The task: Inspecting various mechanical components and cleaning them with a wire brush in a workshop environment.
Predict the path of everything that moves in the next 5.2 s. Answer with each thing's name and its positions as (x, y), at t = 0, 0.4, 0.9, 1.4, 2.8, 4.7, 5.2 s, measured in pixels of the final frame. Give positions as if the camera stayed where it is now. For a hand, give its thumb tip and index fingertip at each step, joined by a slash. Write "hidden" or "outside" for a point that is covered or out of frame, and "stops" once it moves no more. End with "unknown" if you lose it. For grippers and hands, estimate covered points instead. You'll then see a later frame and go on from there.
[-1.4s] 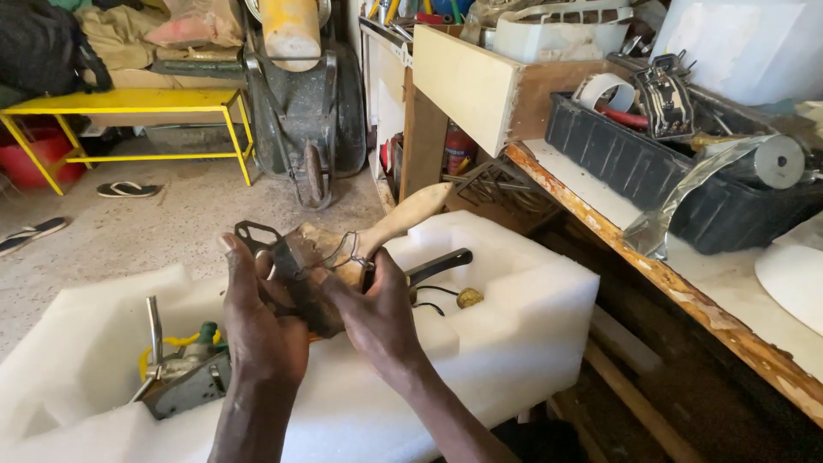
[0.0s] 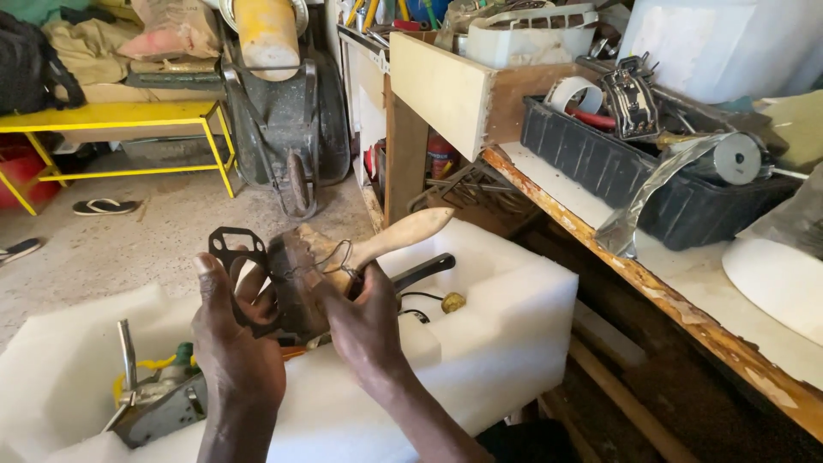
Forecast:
wide brush with wooden handle: (351, 261) (352, 256) (359, 260) (362, 259) (379, 255) (357, 263) (355, 263)
black engine gasket: (244, 280) (266, 285) (238, 280) (257, 282) (253, 280) hidden hidden
left hand: (200, 265)/(254, 244) (249, 269)/(266, 248) (181, 268)/(238, 260) (196, 269)/(270, 264) (194, 265)/(263, 259) unknown
right hand: (307, 271)/(323, 279) (313, 272)/(327, 276) (319, 271)/(333, 280) (323, 270)/(329, 269) (338, 263)/(354, 266) (332, 281)/(336, 286) (331, 280)/(340, 290)

